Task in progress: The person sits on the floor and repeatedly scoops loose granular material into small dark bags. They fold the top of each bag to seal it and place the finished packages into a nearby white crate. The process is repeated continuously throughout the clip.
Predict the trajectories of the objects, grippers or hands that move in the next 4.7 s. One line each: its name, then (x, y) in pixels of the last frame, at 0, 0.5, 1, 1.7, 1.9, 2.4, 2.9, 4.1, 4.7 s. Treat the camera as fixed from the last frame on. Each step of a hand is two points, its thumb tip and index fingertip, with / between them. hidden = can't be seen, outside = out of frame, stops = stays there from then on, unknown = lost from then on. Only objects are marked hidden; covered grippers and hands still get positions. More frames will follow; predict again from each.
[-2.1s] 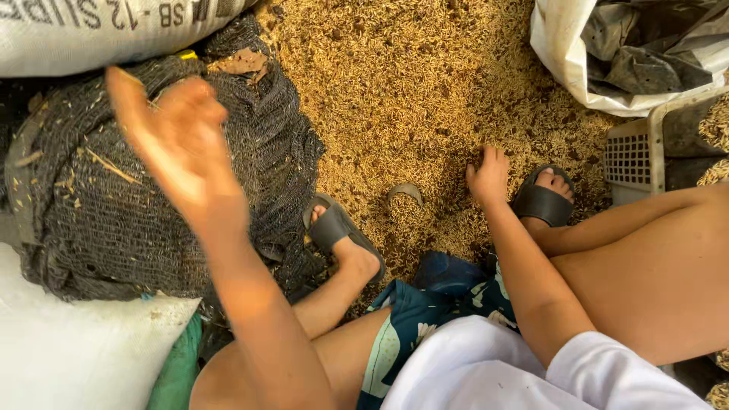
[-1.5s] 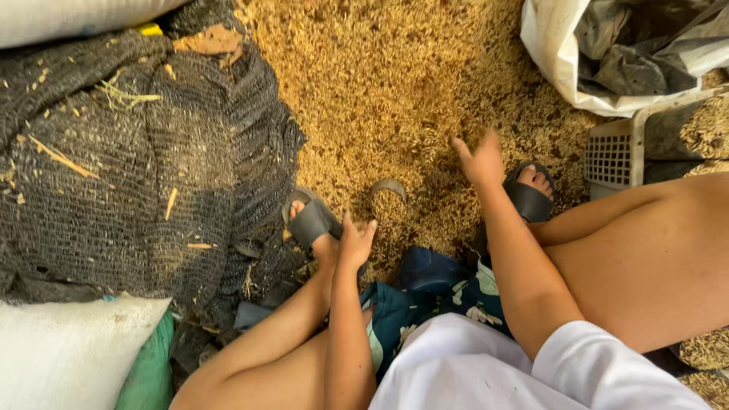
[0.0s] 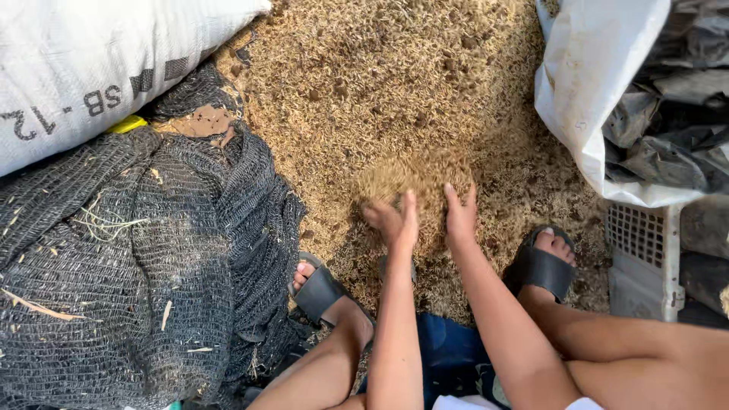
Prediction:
small black plastic planting bag: (395, 269) (395, 269) (382, 254) (387, 264) (384, 265) (383, 273) (384, 281) (385, 264) (385, 272)
left hand: (407, 183)/(363, 196) (386, 191)/(377, 171) (382, 261)/(367, 257) (384, 260)/(370, 253) (380, 261)/(369, 256) (383, 268)/(371, 256) (375, 262)/(373, 256) (381, 266)/(373, 261) (384, 263)/(371, 266)
right hand: (445, 186)/(470, 184) (459, 164)/(455, 150) (394, 259)/(398, 238) (398, 262)/(419, 257) (392, 272)/(403, 255) (410, 278)/(405, 243) (425, 216)/(418, 207) (398, 272)/(399, 262) (397, 277)/(396, 268)

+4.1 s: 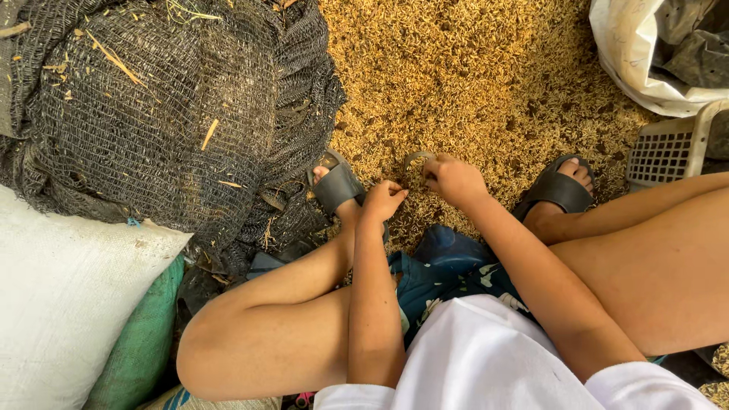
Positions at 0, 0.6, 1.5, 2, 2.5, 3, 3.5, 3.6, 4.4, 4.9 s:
left hand: (406, 191)/(398, 189) (413, 183)/(397, 190) (408, 181)/(398, 179) (401, 168)/(395, 173) (410, 161)/(400, 168) (410, 168)/(406, 172) (396, 170)/(399, 180) (407, 180)/(407, 192) (412, 188)/(412, 193) (428, 173)/(414, 154)
right hand: (428, 184)/(431, 176) (429, 183)/(428, 177) (427, 171)/(419, 150) (423, 206)/(409, 169) (431, 197)/(414, 164) (423, 208)/(409, 169) (431, 169)/(424, 152) (428, 188)/(424, 179) (424, 184)/(423, 182) (444, 179)/(448, 176)

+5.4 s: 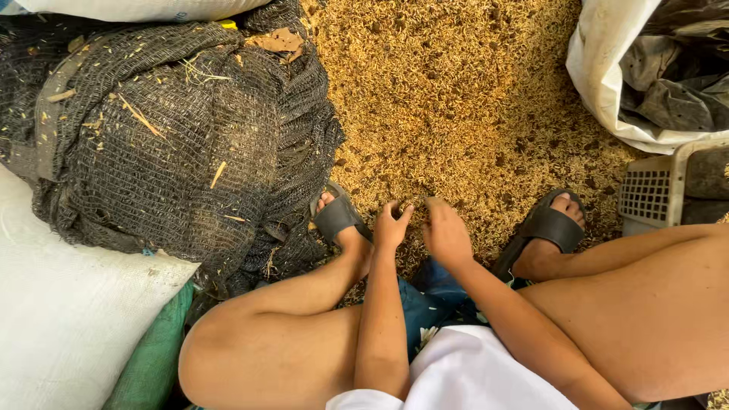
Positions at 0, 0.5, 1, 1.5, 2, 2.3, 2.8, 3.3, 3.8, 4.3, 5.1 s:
small black plastic planting bag: (415, 214) (410, 207) (411, 210) (413, 209) (415, 207) (415, 207) (412, 210) (397, 213) (405, 215) (407, 223) (559, 136)
left hand: (409, 210)/(396, 205) (402, 200)/(410, 191) (410, 198)/(411, 194) (409, 196)/(409, 195) (408, 201)/(400, 189) (406, 201)/(400, 193) (406, 196)/(405, 194) (382, 195)/(383, 192) (387, 207)/(392, 214) (392, 204)/(394, 201) (347, 126)/(382, 111)
right hand: (425, 228)/(430, 201) (425, 229)/(410, 205) (420, 235)/(409, 211) (419, 245)/(408, 209) (452, 179)/(463, 161) (455, 182)/(459, 170) (417, 215)/(421, 204) (412, 212)/(406, 201) (408, 242)/(396, 211) (417, 213)/(431, 180) (599, 137)/(595, 88)

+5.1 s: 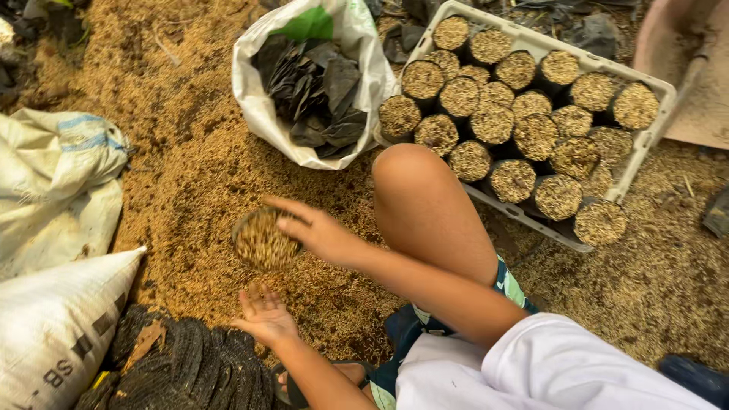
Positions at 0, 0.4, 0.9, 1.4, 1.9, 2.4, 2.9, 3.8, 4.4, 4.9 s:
small black plastic planting bag: (267, 238) (593, 115) (598, 166) (587, 191) (587, 191) (587, 191) hidden hidden hidden hidden
small black plastic planting bag: (312, 131) (312, 131) (312, 131) (312, 131) (302, 146) (284, 194) (304, 261) (304, 278) (309, 286) (323, 289)
left hand: (228, 324)/(243, 288) (294, 286)/(310, 273) (317, 283)/(325, 278) (321, 274)/(331, 270) (335, 283)/(326, 278) (308, 286)/(307, 279) (297, 284)/(292, 274) (295, 300)/(289, 297) (296, 300)/(291, 293) (308, 298)/(308, 290)
right hand: (276, 222)/(261, 199) (630, 109)/(614, 96) (628, 167)/(620, 178) (603, 157)/(625, 151) (295, 153)/(294, 130) (304, 182)/(302, 172) (311, 268)/(304, 253) (297, 252)/(298, 239) (318, 281)/(315, 286) (335, 283)/(332, 284)

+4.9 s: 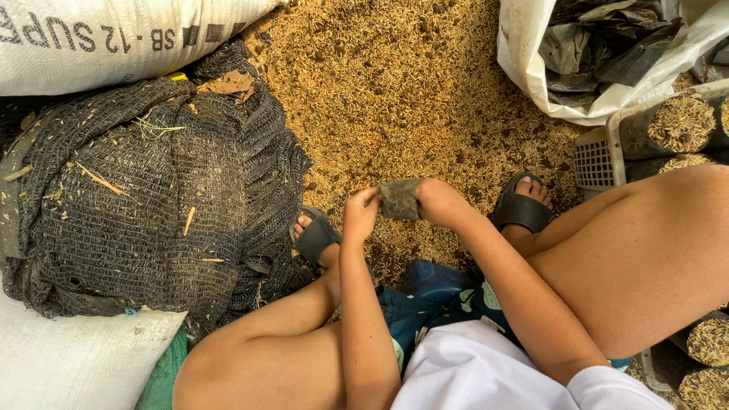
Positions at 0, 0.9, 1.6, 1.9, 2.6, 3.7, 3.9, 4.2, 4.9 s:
small black plastic planting bag: (400, 199) (416, 200) (366, 179) (352, 196) (348, 207) (396, 195) (400, 202) (399, 198) (404, 197)
left hand: (380, 194)/(383, 186) (408, 203)/(411, 200) (360, 192)/(370, 185) (347, 204)/(357, 195) (338, 206)/(342, 192) (390, 200)/(382, 177) (406, 210)/(390, 185) (399, 202)/(388, 185) (395, 206)/(383, 182)
right hand: (418, 206)/(414, 204) (423, 190)/(419, 182) (436, 213)/(448, 224) (415, 156)/(422, 151) (410, 161)/(403, 138) (401, 187)/(406, 165) (391, 182)/(408, 164) (406, 169)/(413, 154) (427, 185)/(428, 180)

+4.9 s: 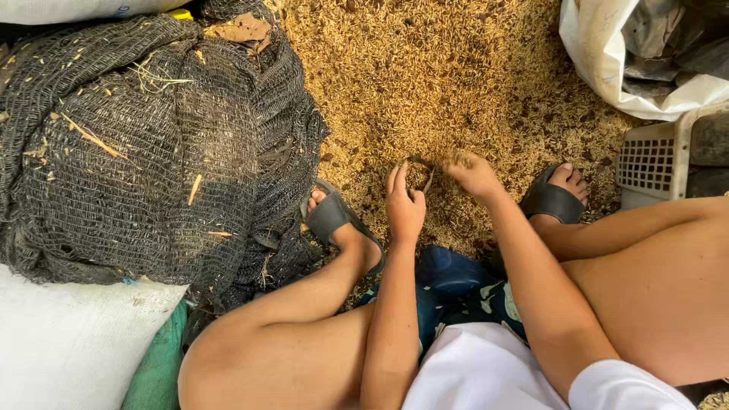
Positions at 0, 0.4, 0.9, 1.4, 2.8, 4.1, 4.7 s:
small black plastic planting bag: (416, 177) (409, 176) (394, 189) (391, 189) (414, 173) (408, 176) (406, 176)
left hand: (411, 190)/(401, 163) (411, 188)/(393, 167) (392, 194)/(379, 172) (386, 192)/(369, 180) (403, 172)/(399, 157) (397, 173)/(398, 171) (400, 187)/(399, 194)
right hand: (446, 170)/(447, 163) (405, 173)/(410, 152) (389, 194)/(386, 180) (476, 82)/(513, 52) (400, 161)/(402, 143) (421, 194)/(403, 172) (428, 205)/(400, 187)

